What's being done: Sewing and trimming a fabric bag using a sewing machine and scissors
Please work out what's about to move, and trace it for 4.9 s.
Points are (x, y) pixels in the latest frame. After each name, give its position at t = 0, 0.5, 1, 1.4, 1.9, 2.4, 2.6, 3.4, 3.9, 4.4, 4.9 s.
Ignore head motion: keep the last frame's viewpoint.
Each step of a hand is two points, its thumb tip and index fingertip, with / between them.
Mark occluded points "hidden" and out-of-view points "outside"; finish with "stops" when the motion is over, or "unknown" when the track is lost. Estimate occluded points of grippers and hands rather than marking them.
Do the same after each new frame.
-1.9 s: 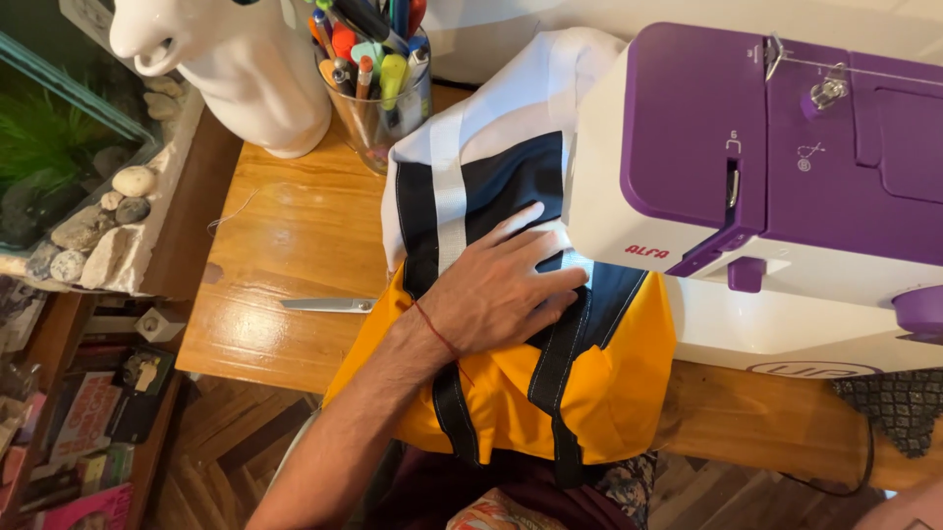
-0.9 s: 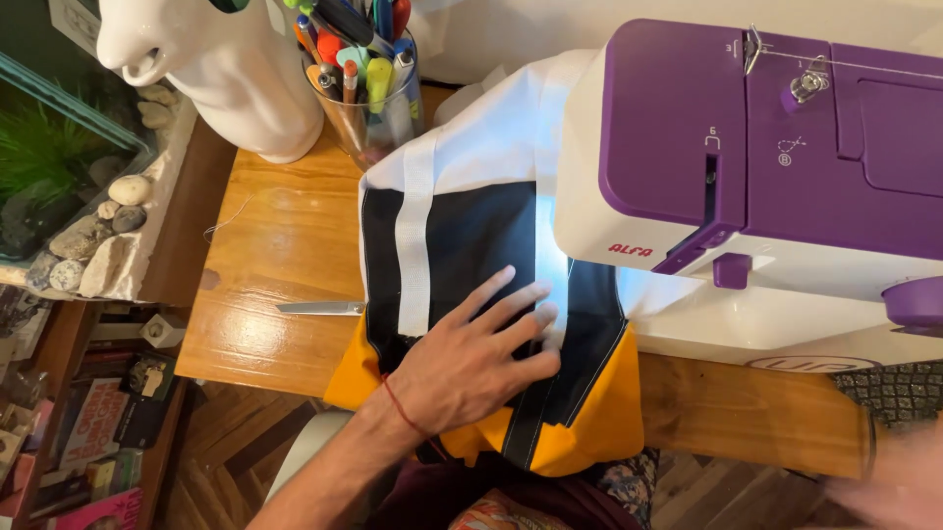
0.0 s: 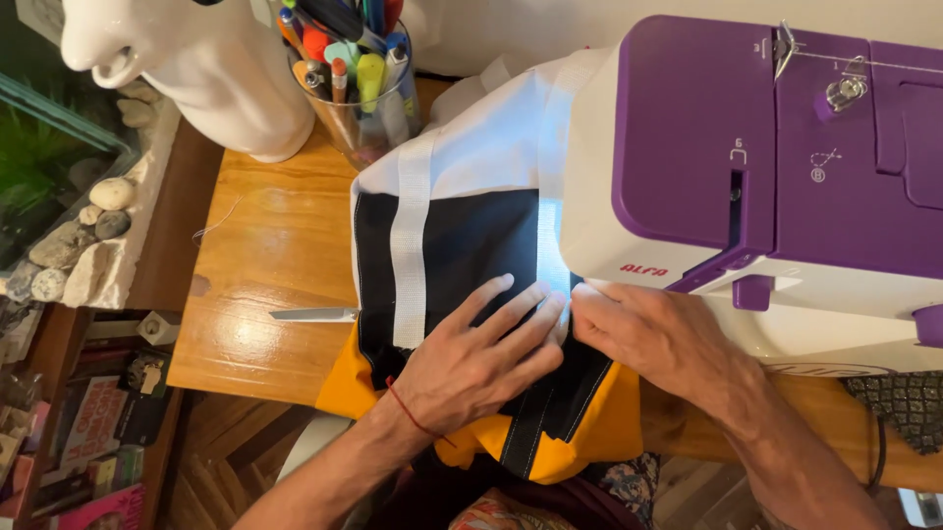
white, black and yellow fabric bag: (486, 272) (488, 271) (494, 277) (490, 276) (481, 273) (504, 288) (520, 309) (521, 362) (525, 377) (513, 394) (524, 401)
left hand: (550, 350)/(557, 334) (667, 421)/(611, 336) (613, 343)/(606, 342) (584, 344)/(577, 337) (573, 353)/(564, 350) (613, 427)/(604, 421) (637, 473)/(618, 478) (552, 485)/(545, 467) (541, 359)/(578, 315) (556, 312)/(550, 343) (487, 322)/(486, 322)
right hand: (597, 317)/(610, 326) (672, 332)/(702, 338) (618, 345)/(603, 319) (622, 320)/(600, 302) (650, 309)/(614, 308) (743, 433)/(745, 423) (654, 407)/(660, 341) (606, 400)/(636, 297) (619, 373)/(613, 322) (608, 361)/(614, 329) (608, 395)/(609, 369)

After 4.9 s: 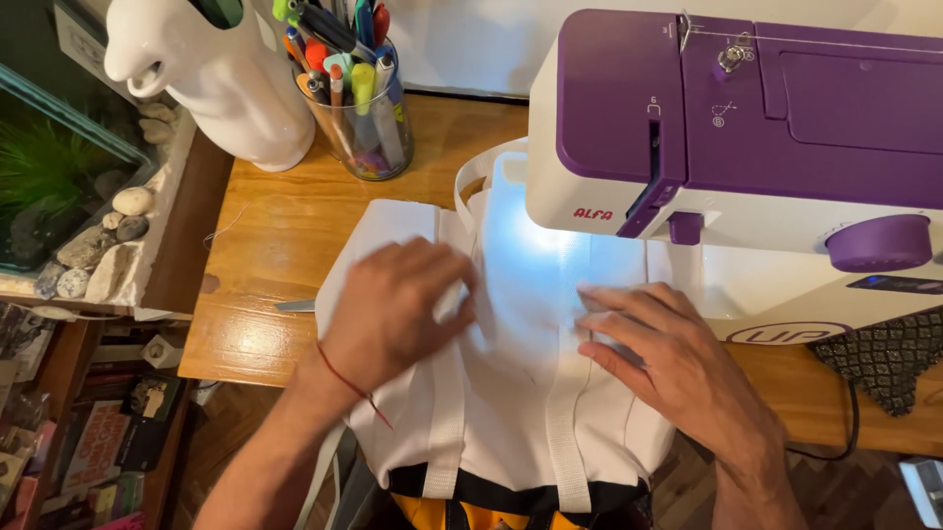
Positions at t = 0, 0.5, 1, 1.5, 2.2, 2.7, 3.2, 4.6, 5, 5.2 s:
white, black and yellow fabric bag: (508, 361) (504, 358) (501, 357) (512, 354) (528, 361) (514, 365) (515, 357) (503, 352) (504, 347) (497, 351)
left hand: (471, 287)/(470, 286) (539, 250)/(533, 241) (532, 238)/(536, 247) (552, 365)/(532, 384) (554, 270)/(544, 263) (534, 219)/(523, 233) (506, 135)/(503, 139) (496, 107)/(511, 106) (522, 242)/(515, 231) (556, 258)/(512, 250)
right hand: (584, 350)/(584, 327) (558, 341)/(558, 305) (557, 340)/(558, 303) (573, 375)/(578, 328) unknown

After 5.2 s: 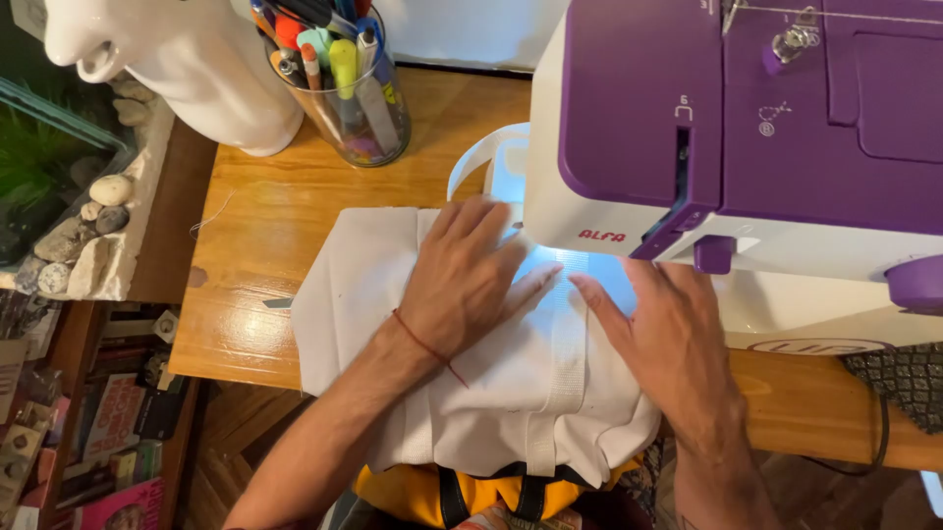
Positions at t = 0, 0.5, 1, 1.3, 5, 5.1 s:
left hand: (560, 267)/(511, 257) (550, 257)/(513, 241) (579, 289)/(550, 275) (578, 289)/(552, 270) (579, 296)/(547, 251) (586, 311)/(563, 230)
right hand: (576, 288)/(622, 281) (573, 295)/(641, 308) (582, 284)/(626, 258) (604, 295)/(669, 334) (630, 321)/(631, 279) (578, 302)/(615, 247)

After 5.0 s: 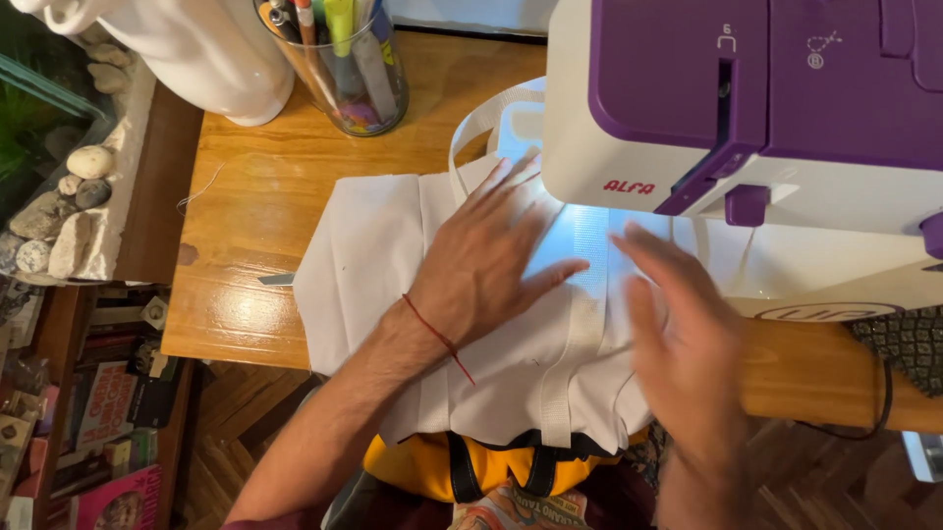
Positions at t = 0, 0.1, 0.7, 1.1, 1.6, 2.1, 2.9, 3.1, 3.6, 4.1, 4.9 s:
white, black and yellow fabric bag: (494, 331) (493, 333) (497, 332) (500, 332) (499, 329) (499, 330) (501, 326) (502, 324) (503, 320) (507, 315) (511, 305)
left hand: (586, 263)/(550, 218) (593, 280)/(567, 196) (569, 264)/(566, 189) (567, 261)/(568, 179) (566, 267)/(565, 182) (568, 266)/(566, 182) (567, 251)/(565, 156) (566, 249)/(563, 148) (566, 237)/(557, 132) (567, 219)/(561, 115) (549, 212)/(563, 103)
right hand: (638, 289)/(638, 245) (583, 271)/(621, 212) (588, 266)/(618, 217) (597, 269)/(642, 230) (672, 245)/(682, 274) (639, 264)/(695, 251) (579, 248)/(620, 251) (579, 245)/(626, 256) (583, 236)/(634, 265) (587, 224)/(636, 263) (602, 200)/(618, 221)

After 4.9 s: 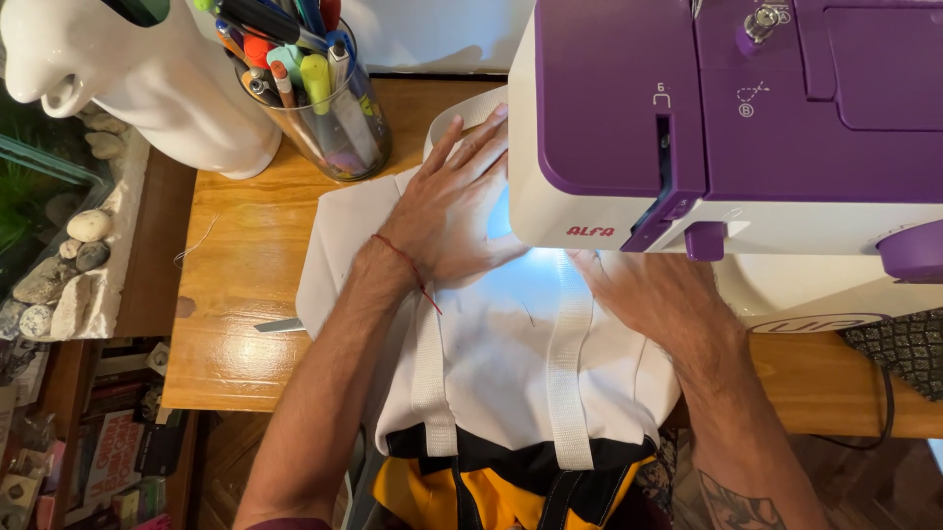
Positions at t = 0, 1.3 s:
left hand: (532, 242)/(537, 139) (554, 302)/(543, 179)
right hand: (582, 228)/(599, 247) (564, 270)/(620, 302)

